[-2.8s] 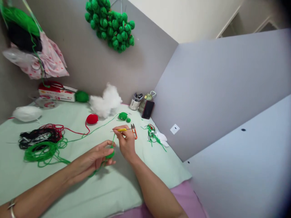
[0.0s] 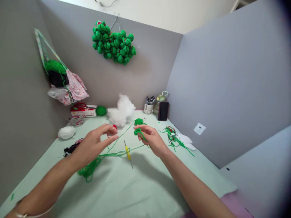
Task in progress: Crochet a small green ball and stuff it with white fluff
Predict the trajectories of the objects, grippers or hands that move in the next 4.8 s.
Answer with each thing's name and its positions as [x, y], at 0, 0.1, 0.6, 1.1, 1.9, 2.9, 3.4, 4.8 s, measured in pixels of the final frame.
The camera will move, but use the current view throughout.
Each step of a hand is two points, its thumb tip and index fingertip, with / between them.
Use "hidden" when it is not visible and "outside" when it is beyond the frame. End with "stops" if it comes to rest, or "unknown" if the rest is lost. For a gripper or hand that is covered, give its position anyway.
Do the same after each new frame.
small green crochet ball in progress: [138, 131] [132, 135] [127, 139] [128, 145] [124, 131] stops
small tuft of white stuffing: hidden hidden hidden hidden hidden [113, 112] [101, 104] [116, 116]
left hand: [117, 137]/[117, 135] [127, 133]/[124, 136] [127, 137]/[123, 137] [125, 141]/[122, 138] [117, 111]/[116, 110] [116, 110]/[115, 109] [107, 101]/[106, 106] [120, 115]/[119, 113]
right hand: [137, 133]/[134, 130] [131, 135]/[128, 132] [125, 139]/[129, 141] [127, 145]/[129, 151] [112, 117]/[113, 113] [112, 115]/[114, 112] unknown

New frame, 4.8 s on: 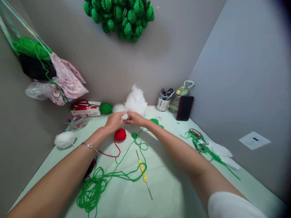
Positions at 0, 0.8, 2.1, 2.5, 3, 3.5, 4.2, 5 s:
small green crochet ball in progress: [135, 136] hidden [132, 164] [135, 169] [137, 164] [137, 166] [137, 174] hidden
small tuft of white stuffing: [124, 116] [108, 143] [119, 198] [123, 202] [128, 193] [128, 186] [139, 204] [136, 188]
left hand: [128, 116]/[127, 113] [117, 134]/[116, 125] [131, 176]/[128, 175] [135, 175]/[133, 185] [142, 183]/[132, 180] [137, 184]/[134, 185] [132, 176]/[151, 178] [140, 189]/[133, 177]
right hand: [125, 122]/[123, 117] [109, 153]/[108, 151] [136, 182]/[144, 191] [145, 182]/[148, 177] [141, 178]/[142, 186] [140, 183]/[141, 185] [136, 190]/[142, 192] [141, 178]/[138, 182]

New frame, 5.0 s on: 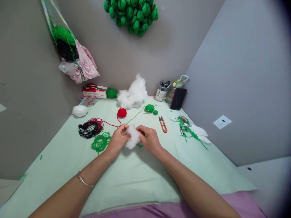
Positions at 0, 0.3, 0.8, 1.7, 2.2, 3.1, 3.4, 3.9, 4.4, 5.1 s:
small green crochet ball in progress: hidden hidden [136, 128] hidden hidden [129, 129] [134, 126] [130, 128] [136, 127] [135, 128]
left hand: [135, 136]/[131, 131] [133, 129]/[134, 128] [134, 129]/[134, 127] [131, 127]/[129, 123] [135, 130]/[132, 130] [131, 126]/[131, 127] [136, 130]/[132, 131] [133, 129]/[127, 131] [137, 130]/[134, 129] [135, 129]/[131, 131]
right hand: [136, 132]/[134, 135] [137, 133]/[133, 135] [136, 132]/[136, 133] [133, 135]/[133, 137] [134, 131]/[137, 132] [135, 135]/[136, 138] [138, 134]/[140, 135] [134, 136]/[135, 139] [138, 133]/[141, 135] [136, 133]/[140, 135]

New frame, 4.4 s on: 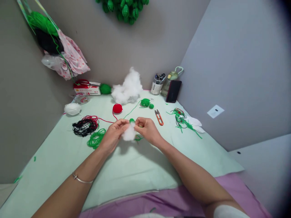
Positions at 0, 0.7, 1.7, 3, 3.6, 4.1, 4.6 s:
small green crochet ball in progress: [132, 121] [130, 122] [127, 124] [127, 124] [126, 124] [128, 125] hidden
small tuft of white stuffing: [129, 133] [129, 133] [131, 136] [127, 135] [127, 132] [131, 132] [129, 126]
left hand: [132, 124]/[129, 123] [130, 123]/[127, 125] [131, 126]/[125, 127] [129, 126]/[124, 123] [129, 127]/[123, 126] [132, 131]/[125, 127] [131, 127]/[129, 125]
right hand: [134, 127]/[137, 129] [132, 127]/[136, 129] [131, 128]/[135, 131] [130, 130]/[130, 134] [133, 131]/[131, 131] [136, 129]/[135, 131] [133, 124]/[137, 127]

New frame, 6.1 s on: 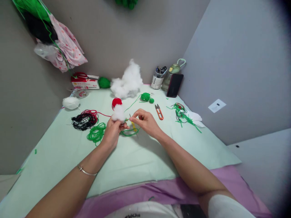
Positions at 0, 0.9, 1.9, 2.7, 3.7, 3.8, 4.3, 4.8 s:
small green crochet ball in progress: [125, 121] [128, 121] hidden [130, 116] [127, 117] stops
small tuft of white stuffing: [119, 113] [130, 113] [128, 126] [130, 124] [128, 126] [128, 127] [130, 126] [127, 127]
left hand: [127, 117]/[125, 118] [133, 119]/[132, 115] [131, 125]/[131, 119] [130, 120]/[128, 117] [132, 121]/[125, 119] [132, 122]/[124, 119] [132, 119]/[127, 118] [130, 119]/[125, 117]
right hand: [129, 119]/[132, 122] [132, 121]/[131, 124] [134, 123]/[134, 124] [135, 123]/[137, 125] [132, 122]/[136, 125] [131, 123]/[133, 126] [132, 119]/[137, 123] [130, 123]/[132, 126]

